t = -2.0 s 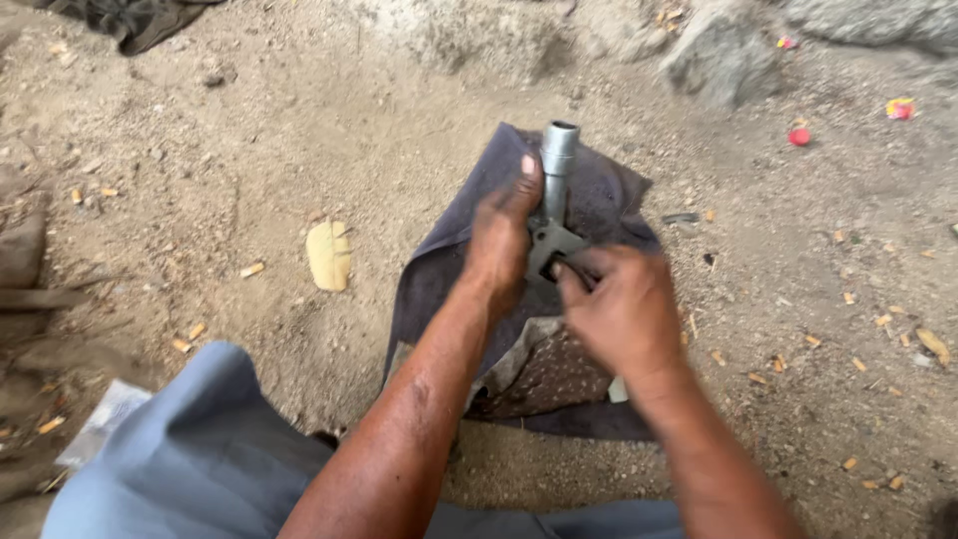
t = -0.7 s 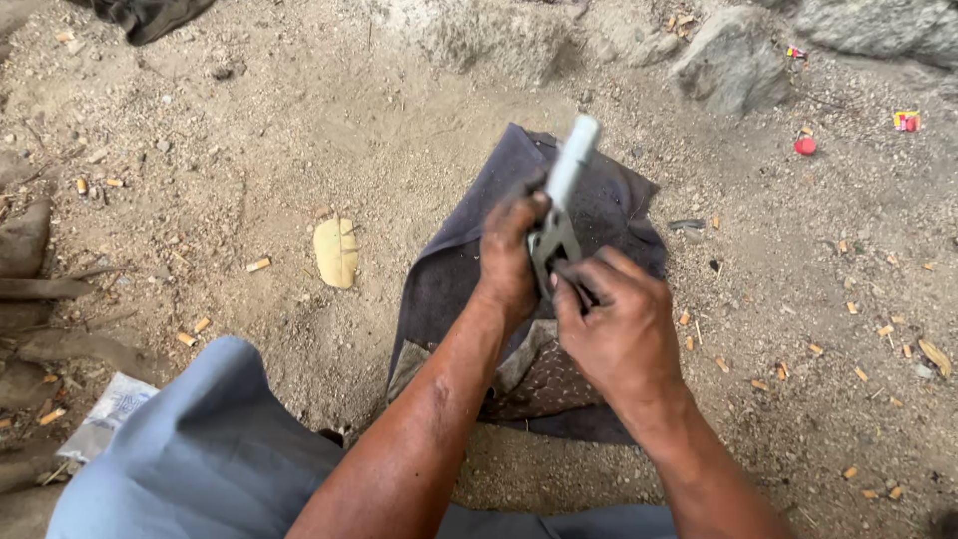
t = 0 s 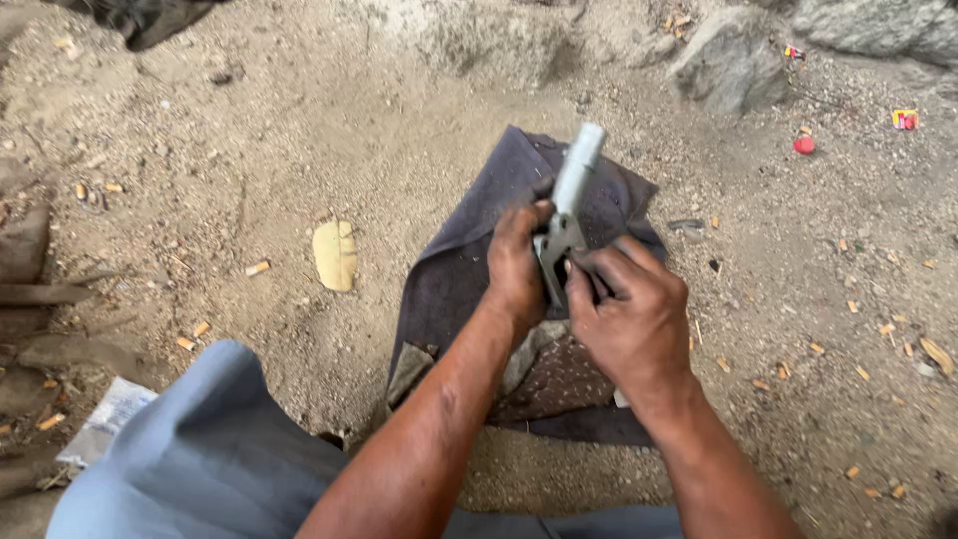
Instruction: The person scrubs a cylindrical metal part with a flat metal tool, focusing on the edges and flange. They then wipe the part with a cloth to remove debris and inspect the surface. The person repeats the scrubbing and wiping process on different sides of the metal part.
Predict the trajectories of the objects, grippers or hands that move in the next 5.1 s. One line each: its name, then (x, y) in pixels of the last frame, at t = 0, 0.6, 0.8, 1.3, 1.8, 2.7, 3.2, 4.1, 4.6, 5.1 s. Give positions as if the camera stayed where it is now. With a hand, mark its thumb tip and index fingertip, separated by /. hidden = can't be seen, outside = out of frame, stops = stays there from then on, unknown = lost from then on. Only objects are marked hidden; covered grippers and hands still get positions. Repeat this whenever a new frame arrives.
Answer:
silver metal pipe with flange: (564, 219) (540, 213) (539, 220) (549, 213) (561, 221) (528, 207) (544, 206) (547, 206) stops
small dark flat scrubbing tool: (590, 277) (580, 279) (572, 283) (575, 287) (584, 281) (610, 254) (574, 278) (577, 283) (578, 289) (579, 280)
left hand: (542, 211)/(553, 181) (521, 216)/(524, 190) (515, 215)/(524, 188) (516, 210)/(535, 176) (536, 219)/(554, 188) (499, 202)/(513, 167) (521, 211)/(537, 158) (522, 210)/(540, 169) (521, 199)/(549, 202) (520, 192)/(547, 202)
right hand: (573, 266)/(576, 261) (566, 283)/(572, 280) (559, 288)/(570, 289) (562, 297)/(570, 294) (564, 271)/(568, 273) (621, 270)/(622, 262) (560, 264)/(566, 250) (558, 284)/(570, 279) stops

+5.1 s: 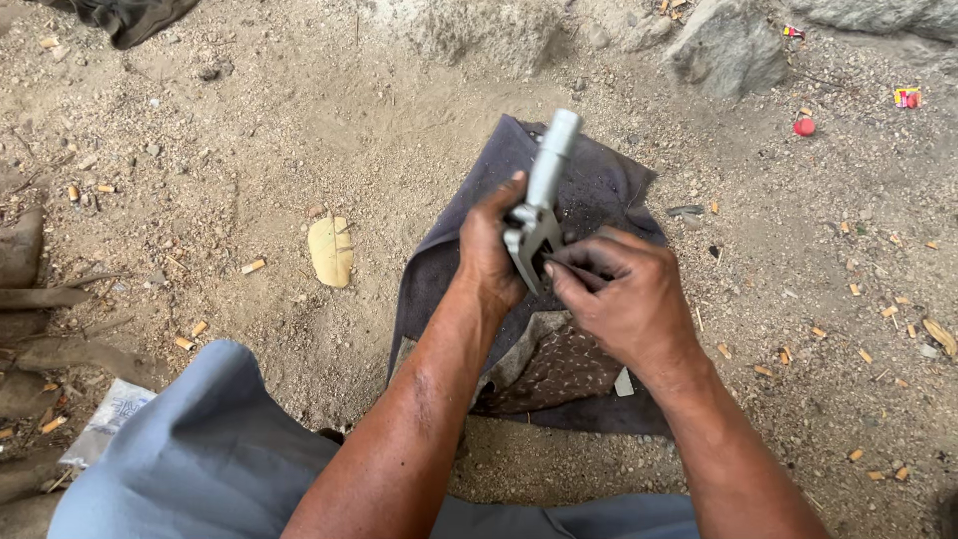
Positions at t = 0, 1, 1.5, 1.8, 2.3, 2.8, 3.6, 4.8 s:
silver metal pipe with flange: (540, 205) (548, 215) (548, 218) (547, 219) (546, 216) (546, 219) (546, 218) (514, 230)
small dark flat scrubbing tool: (575, 271) (576, 276) (572, 278) (568, 280) (568, 289) (572, 281) (574, 280) (539, 285)
left hand: (513, 183)/(541, 193) (524, 199)/(543, 191) (527, 192)/(549, 200) (525, 189)/(547, 204) (520, 186)/(544, 196) (528, 183)/(557, 196) (521, 191)/(543, 190) (488, 189)/(524, 196)
right hand: (556, 272)/(564, 269) (552, 263)/(561, 264) (549, 273)/(555, 263) (543, 266)/(553, 259) (557, 299)/(568, 300) (551, 274)/(557, 268) (547, 269)/(557, 268) (538, 298)/(554, 301)

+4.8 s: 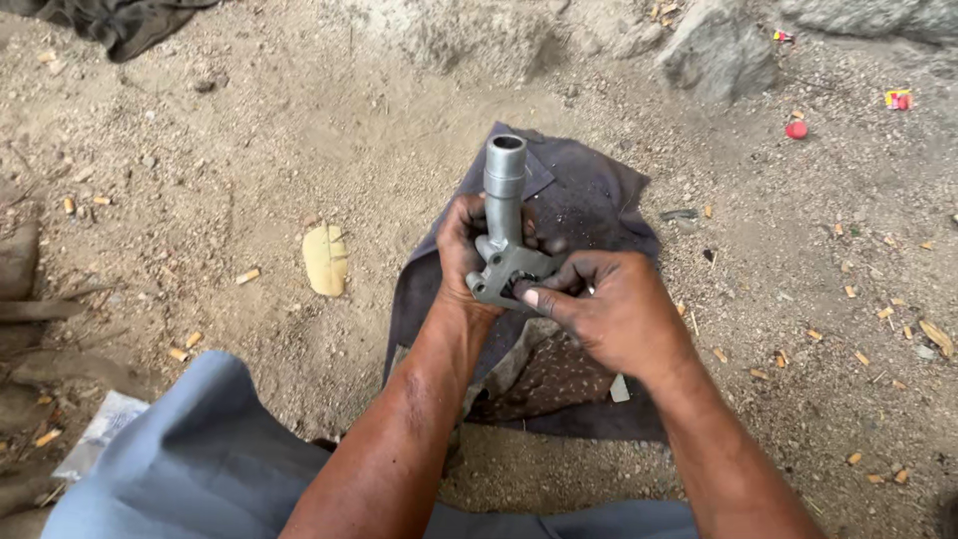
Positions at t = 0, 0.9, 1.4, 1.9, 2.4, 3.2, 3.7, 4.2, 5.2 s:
silver metal pipe with flange: (506, 234) (500, 202) (520, 227) (514, 221) (532, 224) (522, 218) (526, 216) (534, 213) (509, 210)
small dark flat scrubbing tool: (531, 287) (552, 271) (584, 258) (593, 252) (585, 263) (598, 250) (590, 255) (603, 251) (602, 255)
left hand: (479, 193)/(516, 199) (457, 180)/(508, 172) (465, 185)/(528, 196) (548, 215)/(545, 197) (568, 220)/(562, 207) (558, 211)/(557, 196) (562, 213)/(558, 201) (573, 208)/(568, 192) (540, 207)/(541, 195)
right hand: (530, 301)/(546, 304) (532, 277)/(542, 273) (567, 260)/(577, 250) (580, 245)/(585, 228) (563, 268)/(563, 247) (581, 240)/(586, 227) (569, 253)/(570, 248) (592, 233)/(601, 224) (576, 240)/(585, 236)

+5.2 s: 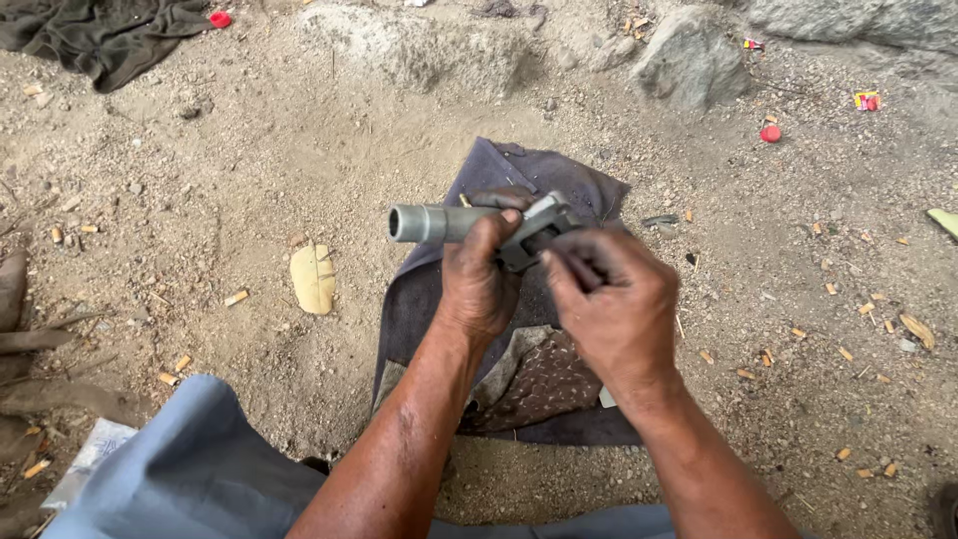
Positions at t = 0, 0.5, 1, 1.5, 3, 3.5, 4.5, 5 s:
silver metal pipe with flange: (484, 226) (494, 221) (491, 222) (502, 225) (498, 222) (487, 220) (476, 195) (493, 208)
small dark flat scrubbing tool: (575, 266) (562, 259) (566, 256) (564, 263) (567, 258) (552, 254) (596, 267) (541, 306)
brown speckled rag: (524, 383) (524, 383) (524, 383) (524, 383) (524, 383) (524, 383) (483, 355) (484, 347)
left hand: (513, 222)/(514, 211) (519, 217)/(528, 208) (514, 215)/(525, 207) (523, 220)/(531, 213) (530, 217)/(532, 202) (526, 218)/(519, 204) (510, 196)/(503, 192) (527, 212)/(534, 209)
right hand: (549, 253)/(557, 249) (562, 274)/(565, 266) (554, 258)/(559, 257) (553, 256)/(557, 256) (554, 251)/(562, 232) (558, 266)/(546, 263) (567, 266)/(563, 244) (521, 307)/(541, 282)

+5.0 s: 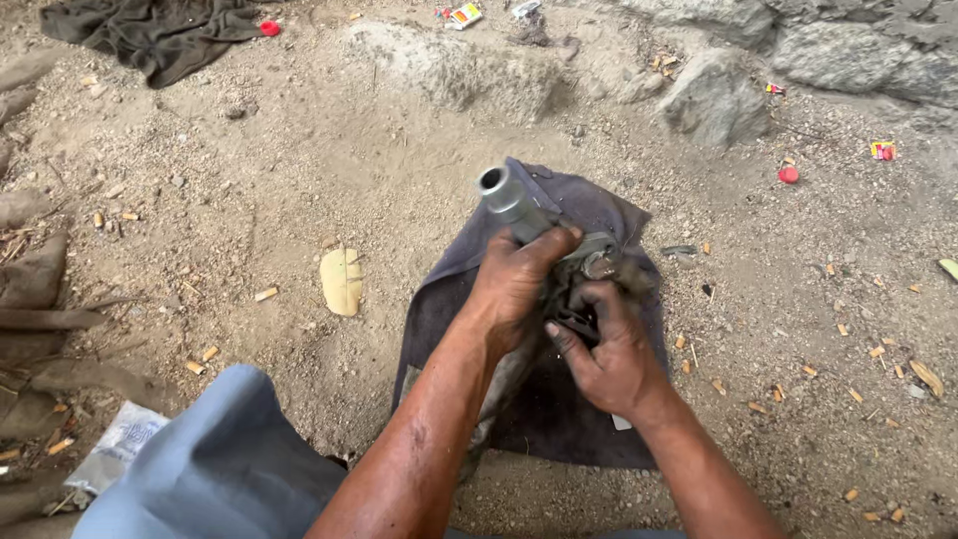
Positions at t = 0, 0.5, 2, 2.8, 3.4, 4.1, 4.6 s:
silver metal pipe with flange: (537, 228) (514, 212) (479, 196) (547, 235) (546, 235) (534, 235) (545, 234)
small dark flat scrubbing tool: (575, 325) (622, 317) hidden (594, 285) (590, 289) stops
brown speckled rag: (522, 359) (529, 347) (507, 369) (524, 379) stops
left hand: (571, 234)/(576, 231) (546, 205)/(545, 204) (510, 182)/(508, 187) (560, 234)/(575, 228) (559, 234)/(573, 231) (540, 230)/(556, 228) (555, 239)/(572, 238)
right hand: (554, 324)/(576, 301) (583, 313)/(594, 289) (554, 384)/(551, 348) (594, 283)/(593, 265) (582, 291)/(585, 267) (585, 295)/(587, 275) (579, 297)/(579, 280)

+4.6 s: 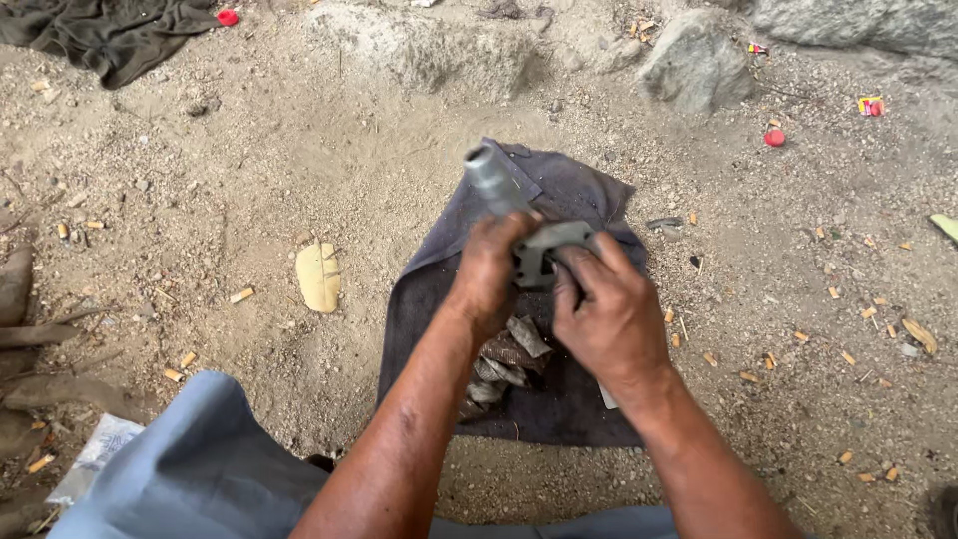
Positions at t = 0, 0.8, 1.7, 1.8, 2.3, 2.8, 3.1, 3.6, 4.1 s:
silver metal pipe with flange: (518, 214) (513, 216) (511, 217) (513, 215) (504, 228) (508, 227) (505, 229) (442, 206) (484, 235)
left hand: (528, 218)/(547, 216) (535, 228)/(541, 203) (530, 228)/(544, 208) (532, 222)/(548, 202) (522, 241)/(536, 218) (521, 241)/(539, 214) (518, 244)/(536, 217) (449, 211)/(467, 182) (514, 230)/(531, 219)
right hand: (557, 277)/(556, 259) (568, 253)/(573, 234) (577, 268)/(578, 244) (567, 260)/(565, 234) (556, 273)/(555, 268) (556, 262)/(555, 258) (559, 268)/(559, 258) (578, 301)/(567, 291) (540, 267)/(530, 271)

